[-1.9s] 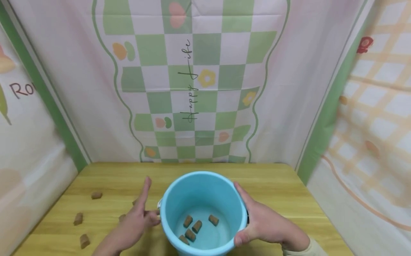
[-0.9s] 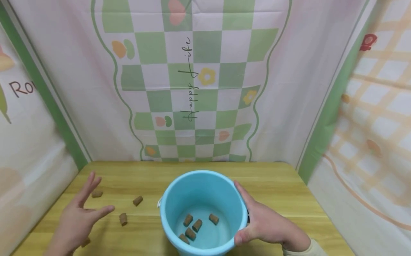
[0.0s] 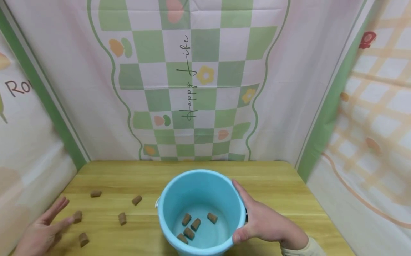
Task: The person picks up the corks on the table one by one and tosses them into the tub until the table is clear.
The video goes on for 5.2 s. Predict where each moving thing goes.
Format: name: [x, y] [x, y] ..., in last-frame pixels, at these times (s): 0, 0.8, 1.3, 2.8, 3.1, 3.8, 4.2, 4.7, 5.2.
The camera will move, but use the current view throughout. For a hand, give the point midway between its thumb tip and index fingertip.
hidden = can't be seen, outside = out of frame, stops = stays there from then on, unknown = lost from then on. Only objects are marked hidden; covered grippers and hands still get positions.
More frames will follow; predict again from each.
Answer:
brown cork: [78, 217] [78, 217] [78, 217] [78, 217] [73, 219] [78, 207] [96, 197] [128, 188] [140, 180]
left hand: [77, 203] [82, 219] [88, 214] [91, 215] [88, 217] [88, 205] [107, 194] [140, 187] [152, 178]

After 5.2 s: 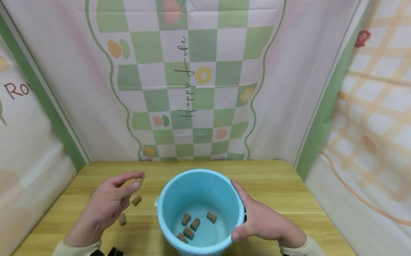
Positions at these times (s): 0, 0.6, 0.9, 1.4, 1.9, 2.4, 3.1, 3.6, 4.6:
brown cork: [139, 180] [163, 178] [165, 179] [183, 227] stops
left hand: [151, 178] [176, 176] [179, 177] [176, 172] [172, 173] [159, 172] [122, 183] [88, 205] [86, 232]

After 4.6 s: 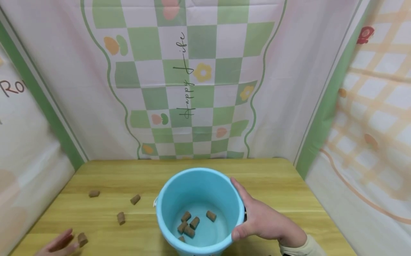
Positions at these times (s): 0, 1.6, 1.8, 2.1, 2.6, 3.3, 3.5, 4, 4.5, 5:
brown cork: [82, 240] hidden [85, 236] [91, 230] [102, 221] [121, 197] [129, 191] [151, 183] [162, 182] [172, 185]

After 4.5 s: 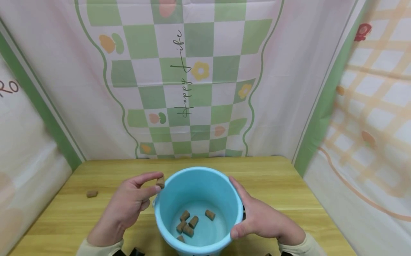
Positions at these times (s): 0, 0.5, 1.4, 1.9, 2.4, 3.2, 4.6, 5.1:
brown cork: [161, 182] [171, 185] [198, 211] stops
left hand: [170, 180] [179, 180] [169, 181] [152, 180] [113, 184] [94, 195] [99, 193] [103, 191]

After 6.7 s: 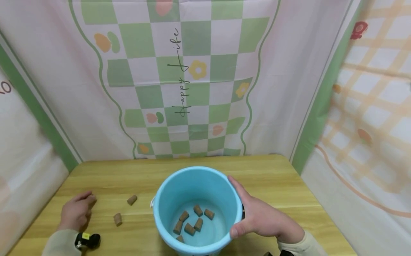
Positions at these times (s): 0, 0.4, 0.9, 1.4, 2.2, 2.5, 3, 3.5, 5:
brown cork: [91, 197] [94, 198] [99, 192] [114, 177] [139, 171] [150, 171] [167, 179] [173, 186] [192, 212]
left hand: [104, 194] [106, 194] [112, 189] [125, 174] [151, 168] [162, 170] [180, 178] [184, 175] [123, 183]

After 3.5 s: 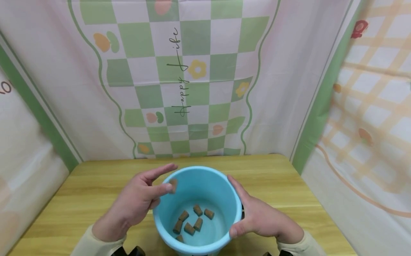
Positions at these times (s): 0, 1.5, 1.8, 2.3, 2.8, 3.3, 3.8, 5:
brown cork: [173, 186] [191, 212] stops
left hand: [183, 175] [123, 183] [109, 193] [103, 205] [103, 214] [111, 220] [123, 216] [131, 215]

